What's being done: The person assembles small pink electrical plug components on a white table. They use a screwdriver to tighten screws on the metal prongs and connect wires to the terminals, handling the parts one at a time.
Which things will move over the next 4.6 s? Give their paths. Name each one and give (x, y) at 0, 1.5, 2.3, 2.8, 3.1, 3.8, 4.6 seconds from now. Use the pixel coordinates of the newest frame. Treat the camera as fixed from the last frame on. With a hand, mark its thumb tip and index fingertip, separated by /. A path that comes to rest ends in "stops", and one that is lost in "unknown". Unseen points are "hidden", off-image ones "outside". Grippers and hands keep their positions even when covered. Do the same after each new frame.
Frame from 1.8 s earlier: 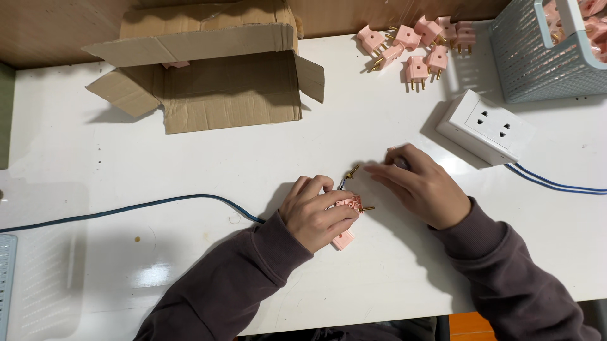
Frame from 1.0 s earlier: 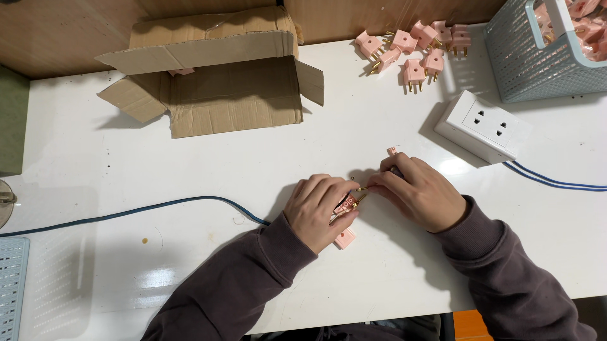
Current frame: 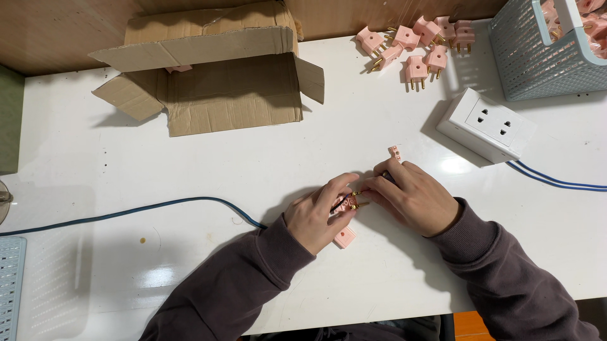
clear-handled screwdriver: (387, 177) (384, 181) (387, 177) (376, 182) (379, 183) (380, 183) (389, 171)
left hand: (351, 211)/(354, 177) (349, 216)/(347, 169) (356, 221)/(351, 168) (332, 223)/(333, 204) (325, 216)/(334, 201) (331, 206)/(335, 192) (347, 212)/(351, 181)
right hand: (368, 190)/(368, 184) (368, 193)/(368, 189) (367, 193)/(366, 187) (349, 217)/(350, 188) (352, 213)/(352, 189) (353, 211)/(352, 186) (368, 183)/(365, 179)

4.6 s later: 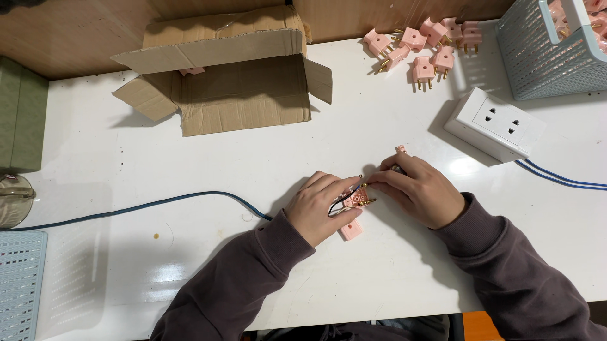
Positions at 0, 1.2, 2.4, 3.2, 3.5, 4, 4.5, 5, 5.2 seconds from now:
clear-handled screwdriver: (396, 170) (390, 183) hidden hidden hidden hidden hidden hidden hidden
left hand: (355, 210)/(358, 179) (355, 204)/(361, 193) (366, 189)/(365, 185) (356, 203)/(366, 173) (353, 200)/(367, 176) (361, 199)/(368, 179) stops
right hand: (376, 181)/(373, 177) (381, 188)/(374, 189) (381, 187)/(376, 184) (382, 184)/(374, 181) (382, 180)/(375, 178) (382, 179)/(377, 177) (384, 181)/(376, 184) (374, 194)/(371, 193) (379, 192)/(375, 193)

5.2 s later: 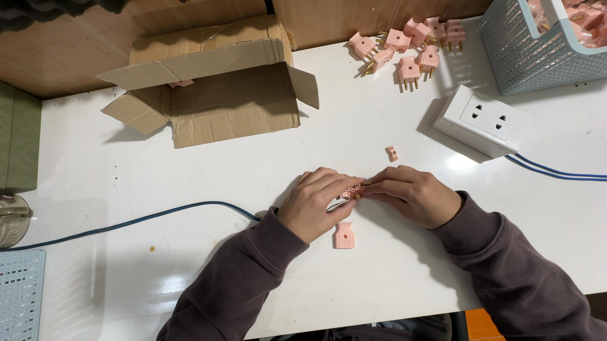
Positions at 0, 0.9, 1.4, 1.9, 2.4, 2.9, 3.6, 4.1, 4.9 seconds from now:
small pink clamp piece: (392, 153) (392, 153) (392, 153) (392, 153) (392, 153) (390, 155) (352, 195) stops
left hand: (351, 200)/(359, 184) (353, 201)/(357, 190) (352, 201)/(352, 194) (350, 204)/(352, 189) (351, 199)/(352, 188) (350, 200)/(350, 184) (347, 207)/(346, 188) (333, 211)/(339, 189) (336, 201)/(334, 199)
right hand: (369, 194)/(365, 195) (380, 195)/(368, 200) (413, 156)/(408, 152) (381, 176)/(380, 170) (412, 149)/(408, 141) (397, 160)/(396, 146) (357, 202)/(353, 185) (358, 202)/(353, 186) (360, 203)/(357, 189)

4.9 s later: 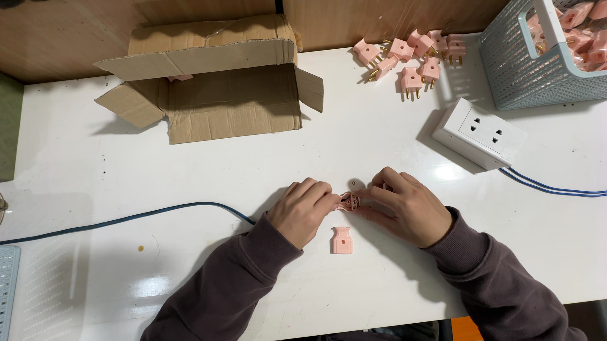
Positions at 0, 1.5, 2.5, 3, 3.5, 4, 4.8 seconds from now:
clear-handled screwdriver: hidden (468, 178) (423, 174) (396, 193) (391, 197) (390, 196) (365, 196)
left hand: (337, 205)/(335, 204) (356, 207)/(354, 199) (354, 207)/(353, 195) (359, 211)/(353, 191) (359, 212)/(351, 193) (359, 212)/(351, 193) (360, 213)/(350, 197)
right hand: (360, 209)/(358, 194) (477, 164)/(489, 129) (444, 177)/(427, 165) (404, 198)/(390, 196) (402, 206)/(382, 194) (402, 207)/(382, 191) (368, 195)/(358, 186)

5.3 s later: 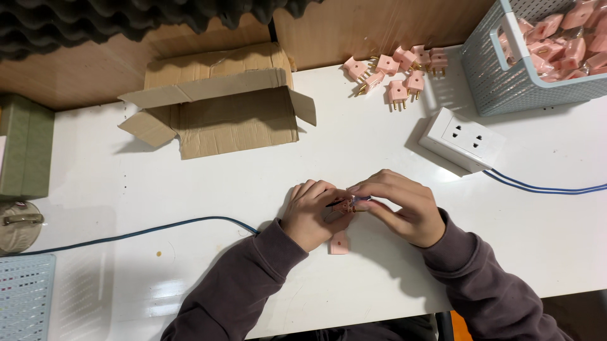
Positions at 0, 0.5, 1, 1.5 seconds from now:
clear-handled screwdriver: (357, 199) (358, 204) (351, 262) (322, 283)
right hand: (360, 204)/(354, 196) (368, 204)/(348, 198) (390, 252)/(361, 244) (339, 270)/(335, 270)

